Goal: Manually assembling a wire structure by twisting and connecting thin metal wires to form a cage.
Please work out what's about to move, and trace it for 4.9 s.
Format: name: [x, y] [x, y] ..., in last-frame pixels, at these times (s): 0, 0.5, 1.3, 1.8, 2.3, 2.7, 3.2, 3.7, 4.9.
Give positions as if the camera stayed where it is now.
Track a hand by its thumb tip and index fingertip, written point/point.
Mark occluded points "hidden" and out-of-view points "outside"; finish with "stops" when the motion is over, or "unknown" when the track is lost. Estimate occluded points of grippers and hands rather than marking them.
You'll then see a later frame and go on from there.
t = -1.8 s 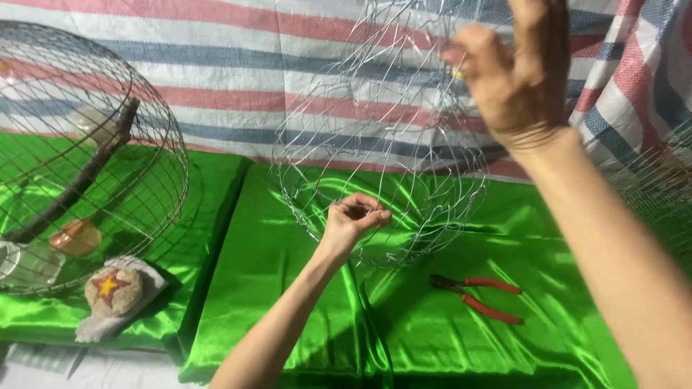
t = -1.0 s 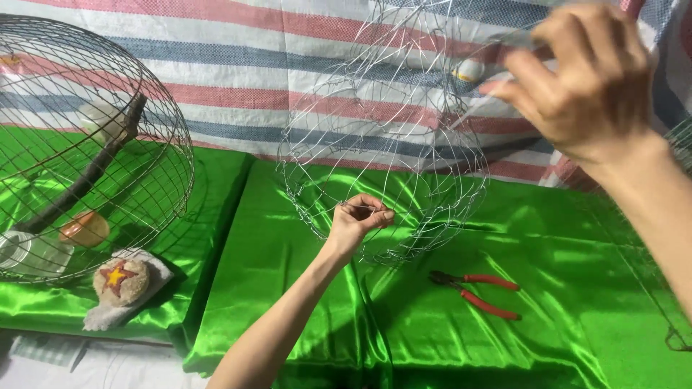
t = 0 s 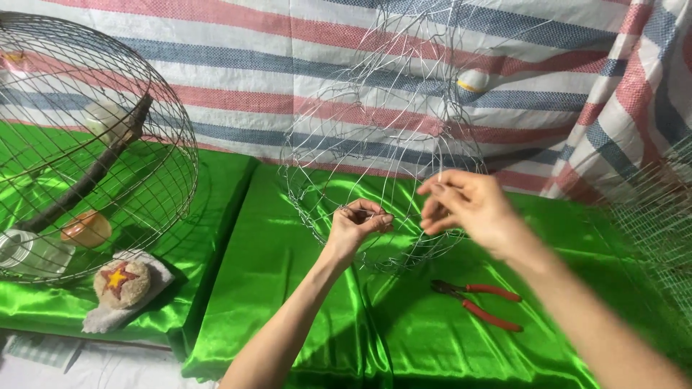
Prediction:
thin silver wire strand: [419, 178] [409, 154] [403, 157] [396, 168] [393, 179] [392, 179] [394, 184] [392, 188] [393, 220]
right hand: [438, 191]/[426, 192] [426, 151]/[410, 158] [424, 151]/[410, 160] [411, 160]/[404, 174] [407, 180]/[408, 176] [406, 191]/[408, 194] [402, 211]/[407, 218] [395, 197]/[413, 189] [394, 243]/[382, 235]

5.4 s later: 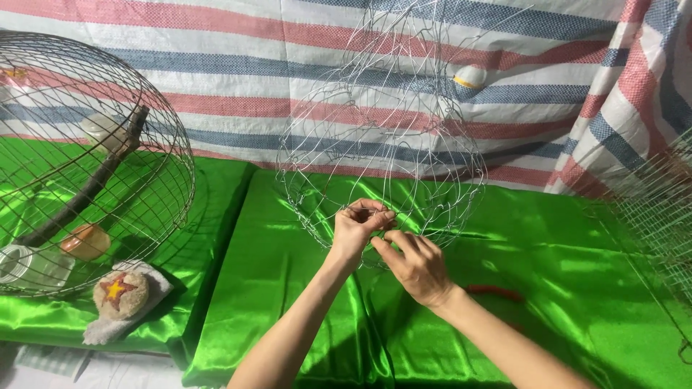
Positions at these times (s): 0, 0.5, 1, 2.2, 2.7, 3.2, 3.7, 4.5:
thin silver wire strand: [387, 227] [388, 228] [387, 237] [381, 292] [390, 294] [388, 292] [396, 278] [399, 275]
left hand: [399, 213]/[390, 210] [397, 214]/[389, 210] [393, 219]/[387, 213] [389, 211]/[383, 206] [398, 210]/[388, 205] [391, 209]/[386, 204] [391, 204]/[385, 198] [392, 201]/[387, 194]
right hand: [382, 249]/[373, 239] [380, 247]/[377, 244] [378, 256]/[368, 252] [354, 376]/[350, 371] unknown

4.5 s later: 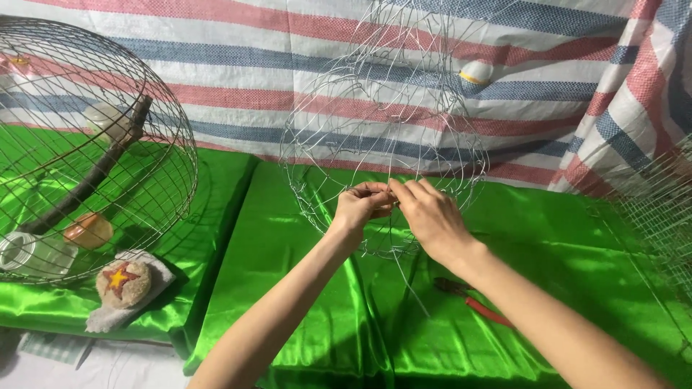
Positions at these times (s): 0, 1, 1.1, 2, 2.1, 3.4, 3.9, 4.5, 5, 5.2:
thin silver wire strand: [402, 270] [392, 242] [391, 242] [384, 233] [386, 230] [404, 196] [406, 170] [405, 102] [399, 122] [400, 122]
left hand: [397, 195]/[392, 189] [384, 194]/[388, 187] [383, 193]/[386, 185] [369, 256]/[374, 220] [385, 265]/[386, 235] [406, 194]/[403, 201] [415, 151]/[419, 167] [357, 249]/[360, 225] [355, 245]/[357, 238] [356, 245]/[359, 239]
right hand: [405, 206]/[393, 186] [402, 200]/[397, 187] [401, 199]/[398, 187] [393, 203]/[392, 190] [394, 205]/[393, 189] [409, 219]/[407, 223] [407, 206]/[403, 207] [404, 203]/[391, 196] stops

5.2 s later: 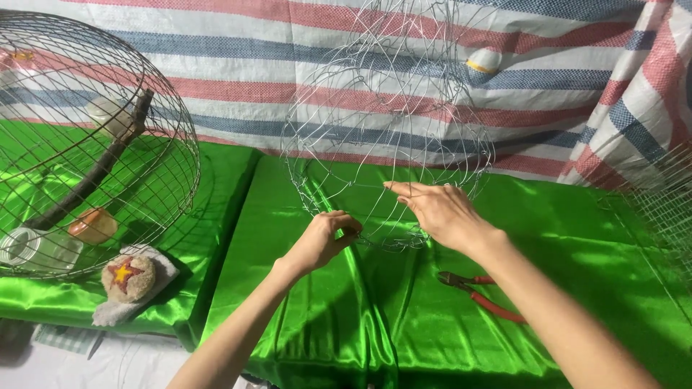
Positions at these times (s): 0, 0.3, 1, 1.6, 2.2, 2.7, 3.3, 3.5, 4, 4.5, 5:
unfinished silver wire cage: [388, 130] [388, 130] [387, 129] [389, 127] [389, 127] [392, 127] [392, 128] [391, 128] [397, 141] [402, 176] [402, 176]
thin silver wire strand: [402, 113] [402, 114] [392, 111] [395, 133] [394, 185] [395, 186] [399, 192] [398, 194] [399, 192] [430, 261] [479, 272]
left hand: [357, 240]/[360, 234] [360, 241]/[363, 233] [368, 243]/[368, 235] [371, 238]/[365, 234] [399, 220]/[397, 194] [403, 215]/[395, 183] [401, 215]/[398, 197] [402, 214]/[397, 183] [403, 211]/[395, 186] [382, 227]/[369, 194] [374, 243]/[366, 212]
right hand: [407, 197]/[390, 188] [407, 198]/[390, 188] [402, 195]/[394, 187] [396, 186]/[388, 187] [407, 183]/[401, 187] [404, 183]/[397, 195] [414, 189]/[402, 192] [413, 190]/[402, 197] [412, 201]/[402, 188] [469, 291]/[457, 256] [542, 299]/[535, 259]

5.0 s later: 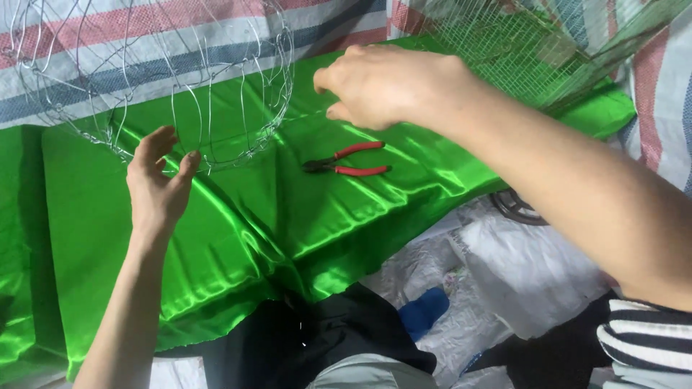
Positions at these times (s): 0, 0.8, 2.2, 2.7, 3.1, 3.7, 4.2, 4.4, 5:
unfinished silver wire cage: [157, 54] [157, 54] [157, 54] outside [104, 1] [109, 2] [116, 3] stops
thin silver wire strand: [276, 123] [255, 117] [186, 63] [188, 81] stops
left hand: [196, 154]/[170, 126] [194, 153]/[174, 127] [173, 96]/[176, 88] [181, 88]/[193, 83] [191, 101]/[196, 96] [212, 130]/[190, 83] [211, 122]/[195, 86] [210, 114]/[197, 85] [205, 101]/[203, 84]
right hand: [330, 118]/[322, 89] [309, 121]/[313, 105] [198, 56]/[197, 55] [179, 54]/[192, 81] [175, 50]/[166, 63] [195, 74]/[185, 76] [204, 82]/[195, 86] [204, 80]/[197, 86] [207, 84]/[212, 101]

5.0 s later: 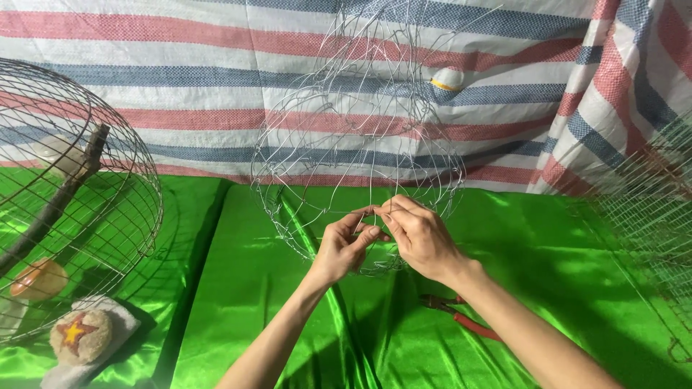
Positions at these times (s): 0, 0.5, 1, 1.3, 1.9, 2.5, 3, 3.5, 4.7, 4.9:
thin silver wire strand: [374, 211] [371, 216] [374, 225] [376, 227] [374, 228] [370, 225] stops
left hand: [381, 229]/[380, 211] [378, 226]/[380, 219] [376, 218]/[380, 226] [377, 224]/[371, 244] [373, 236]/[374, 239] [368, 229]/[372, 235] [342, 233]/[349, 226] [365, 246]/[369, 230] [365, 241]/[366, 231] [368, 239]/[367, 229]
right hand: [388, 216]/[382, 228] [383, 223]/[379, 235] [392, 228]/[374, 238] [390, 231]/[373, 243] [394, 222]/[375, 235] [379, 244]/[368, 235] [392, 234]/[379, 231] [398, 238]/[375, 223] [374, 222]/[370, 214] [377, 224]/[371, 217]

